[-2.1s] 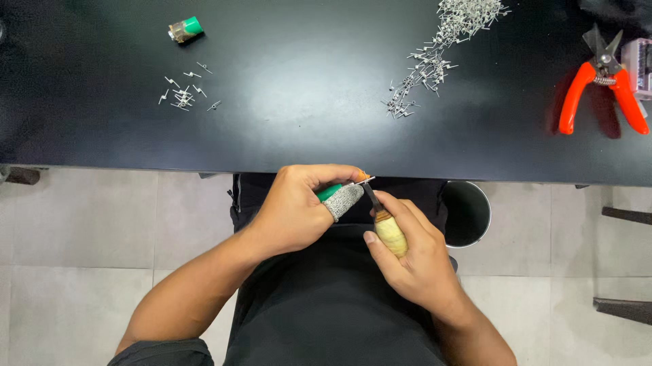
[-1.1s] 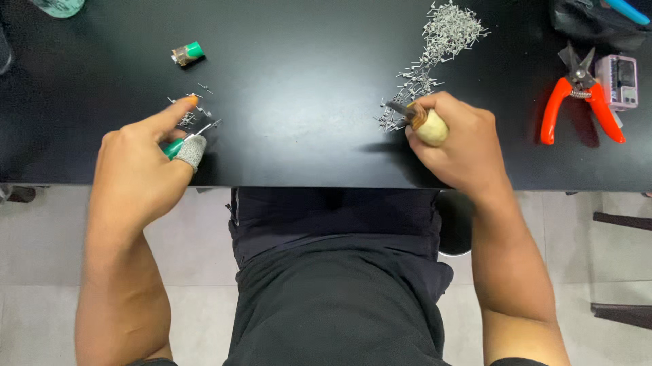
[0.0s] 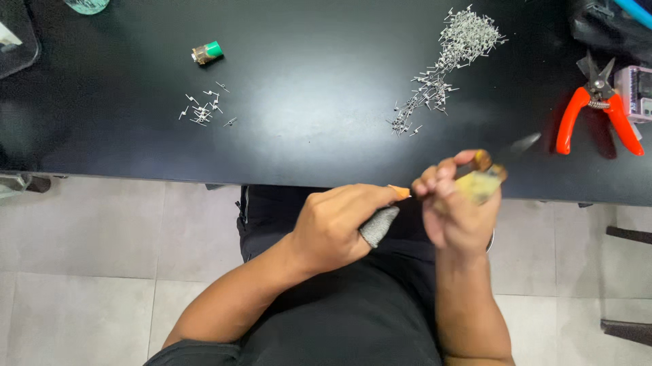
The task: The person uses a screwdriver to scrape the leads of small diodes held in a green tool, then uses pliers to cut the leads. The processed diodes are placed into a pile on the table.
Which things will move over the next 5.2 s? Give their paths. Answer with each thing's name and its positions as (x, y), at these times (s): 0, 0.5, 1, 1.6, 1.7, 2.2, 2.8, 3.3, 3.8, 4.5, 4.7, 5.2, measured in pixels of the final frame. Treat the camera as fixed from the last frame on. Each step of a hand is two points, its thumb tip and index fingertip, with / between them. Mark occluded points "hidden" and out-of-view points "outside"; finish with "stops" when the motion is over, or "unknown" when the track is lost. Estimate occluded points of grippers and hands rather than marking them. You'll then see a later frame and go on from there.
green-handled holder tool: hidden hidden (340, 196) (344, 198) (343, 198) (341, 197) (338, 196) (335, 192) (336, 190) (336, 194) (334, 191) (325, 228)
scraper with yellow wrapped handle: (486, 178) (457, 213) (401, 229) (398, 230) (397, 229) (396, 230) (395, 229) (394, 232) (388, 234) (394, 243) (406, 247) (432, 236)
small diode with wire leads: hidden hidden (373, 176) (377, 182) (380, 177) (376, 179) (373, 181) (371, 180) (371, 180) (372, 187) (370, 185) (353, 256)
left hand: (394, 203)/(407, 195) (385, 204)/(409, 198) (372, 193)/(379, 173) (373, 194)/(380, 172) (363, 185)/(376, 176) (350, 183)/(371, 178) (362, 195)/(372, 182) (344, 198)/(372, 181) (347, 195)/(370, 180) (359, 198)/(372, 185) (360, 197)/(371, 185) (342, 257)/(356, 250)
right hand: (439, 181)/(465, 154) (407, 213)/(430, 197) (380, 233)/(392, 190) (378, 233)/(388, 198) (381, 231)/(387, 196) (379, 230)/(384, 194) (377, 231)/(383, 196) (377, 238)/(382, 200) (374, 241)/(378, 201) (378, 251)/(381, 208) (387, 257)/(388, 213) (409, 245)/(419, 203)

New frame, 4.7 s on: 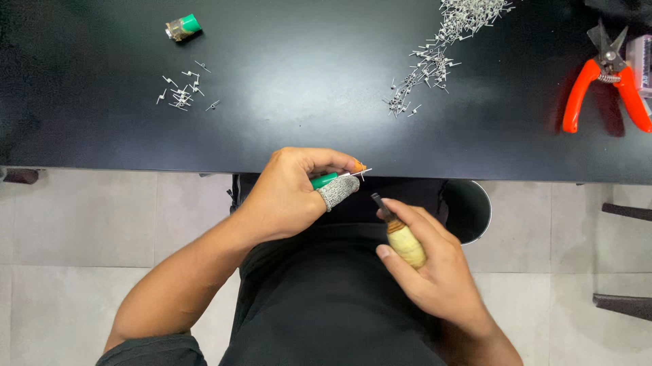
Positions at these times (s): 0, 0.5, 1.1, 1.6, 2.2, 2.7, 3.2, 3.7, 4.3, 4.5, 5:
green-handled holder tool: (325, 180) (314, 221) (315, 231) (326, 176) (328, 180) (329, 183) (317, 175) (150, 121) (354, 206) (369, 213) (336, 191)
scraper with yellow wrapped handle: (401, 237) (429, 225) (426, 226) (399, 214) (385, 214) (388, 219) (480, 176) (425, 111) (466, 172) (459, 191) (409, 209)
small diode with wire leads: (363, 173) (345, 250) (341, 267) (361, 156) (365, 163) (365, 170) (354, 164) (204, 105) stops
small diode with wire leads: hidden hidden hidden hidden hidden hidden hidden hidden hidden (407, 204) (373, 174)
left hand: (352, 185)/(364, 172) (333, 253)/(349, 243) (328, 268)/(342, 261) (360, 173)/(363, 151) (360, 178)/(366, 161) (357, 182)/(366, 169) (344, 177)/(353, 165) (166, 124)/(176, 86) (374, 202)/(388, 184) (384, 213)/(404, 201) (371, 190)/(378, 173)
right hand: (382, 247)/(382, 202) (405, 235)/(415, 191) (403, 237)/(410, 192) (378, 218)/(389, 176) (367, 223)/(373, 181) (371, 225)/(374, 183) (441, 182)/(459, 135) (417, 118)/(416, 103) (425, 184)/(450, 149) (409, 198)/(436, 171) (392, 216)/(417, 166)

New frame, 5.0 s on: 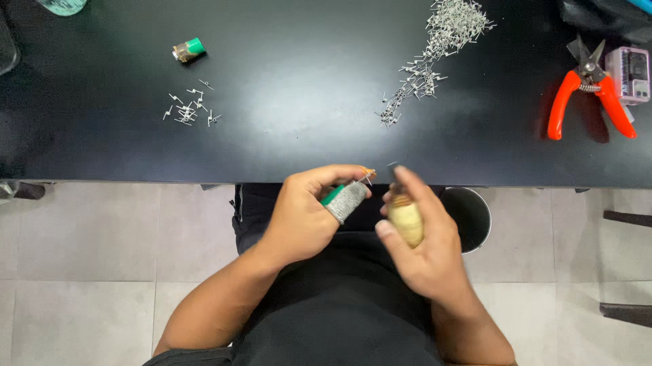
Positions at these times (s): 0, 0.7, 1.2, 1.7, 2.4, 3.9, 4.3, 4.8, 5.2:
scraper with yellow wrapped handle: (403, 211) (389, 224) (388, 223) (387, 224) (392, 225) (387, 225) (386, 227) (385, 231) (391, 232)
small diode with wire leads: (368, 179) (366, 179) (360, 180) (364, 176) (357, 173) (352, 183) (352, 186) stops
left hand: (366, 194)/(373, 177) (365, 193)/(370, 175) (350, 191)/(360, 176) (348, 183)/(363, 177) (356, 187)/(360, 168) (334, 202)/(338, 171) (343, 194)/(357, 187) (343, 185)/(353, 183) (335, 203)/(353, 201)
right hand: (388, 219)/(410, 170) (369, 229)/(375, 191) (371, 226)/(373, 188) (371, 228)/(372, 192) (377, 230)/(379, 190) (370, 232)/(371, 193) (371, 233)/(370, 195) (374, 236)/(374, 195) (375, 241)/(377, 201)

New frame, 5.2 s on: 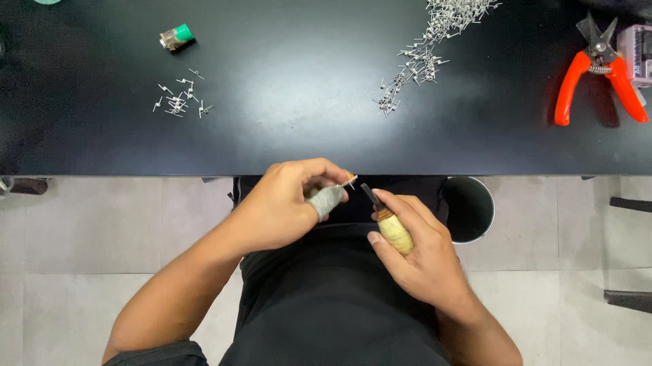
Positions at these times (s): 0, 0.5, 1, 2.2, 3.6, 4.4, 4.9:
green-handled holder tool: hidden (313, 192) (311, 193) (303, 176) hidden (323, 180) (326, 186)
scraper with yellow wrapped handle: (390, 225) (378, 223) (376, 226) (484, 173) (464, 161) (395, 207) (386, 213)
small diode with wire leads: (351, 182) (349, 180) (352, 178) (340, 168) hidden hidden hidden
left hand: (332, 195)/(351, 193) (343, 197)/(351, 179) (347, 195)/(355, 179) (332, 182)/(341, 172) (376, 179)/(392, 172) (352, 172)/(360, 156) (355, 180)/(361, 158)
right hand: (373, 234)/(375, 193) (363, 234)/(364, 191) (363, 233)/(366, 193) (449, 178)/(478, 129) (409, 171)/(435, 139) (378, 215)/(395, 163) (365, 220)/(372, 180)

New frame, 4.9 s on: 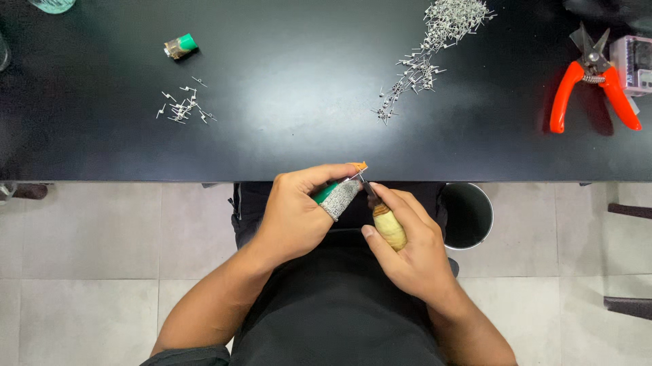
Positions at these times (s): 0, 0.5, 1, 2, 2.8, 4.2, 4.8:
left hand: (354, 187)/(360, 166) (324, 181)/(353, 162) (330, 178)/(350, 172) (336, 197)/(358, 179) (330, 186)/(348, 176) (347, 194)/(354, 174) (353, 196)/(362, 182)

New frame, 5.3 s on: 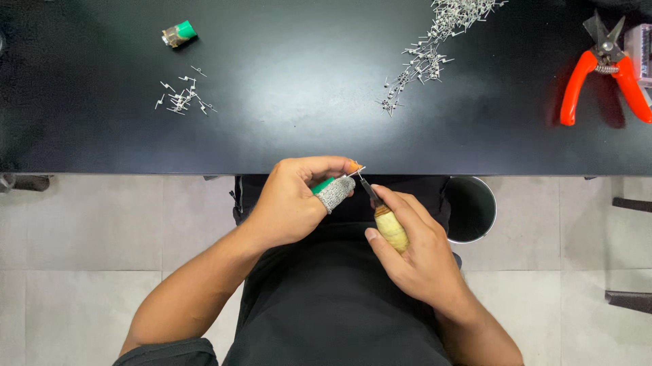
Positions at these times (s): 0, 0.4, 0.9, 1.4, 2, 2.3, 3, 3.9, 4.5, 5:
green-handled holder tool: (323, 186) (327, 194) hidden hidden (325, 206) (335, 217) hidden hidden (161, 121) (273, 171)
scraper with yellow wrapped handle: (387, 221) (387, 222) (392, 218) (389, 218) (386, 221) (386, 224) (425, 220) (414, 235) (427, 97) (433, 89)
small diode with wire leads: (359, 171) (361, 176) (359, 171) (354, 176) (346, 182) (351, 185) hidden (350, 252) hidden hidden
left hand: (352, 187)/(361, 171) (357, 195)/(365, 181) (335, 187)/(355, 178) (339, 188)/(357, 187) (343, 197)/(334, 173) (345, 189)/(351, 185) (343, 223)/(339, 209) (338, 246)/(329, 252) (181, 95)/(163, 79) (300, 155)/(296, 135)
right hand: (372, 230)/(374, 187) (372, 231)/(374, 191) (378, 228)/(377, 184) (373, 231)/(370, 187) (372, 231)/(368, 190) (372, 231)/(367, 193) (411, 229)/(395, 210) (416, 239)/(391, 228) (411, 110)/(417, 89) (402, 103)/(411, 76)

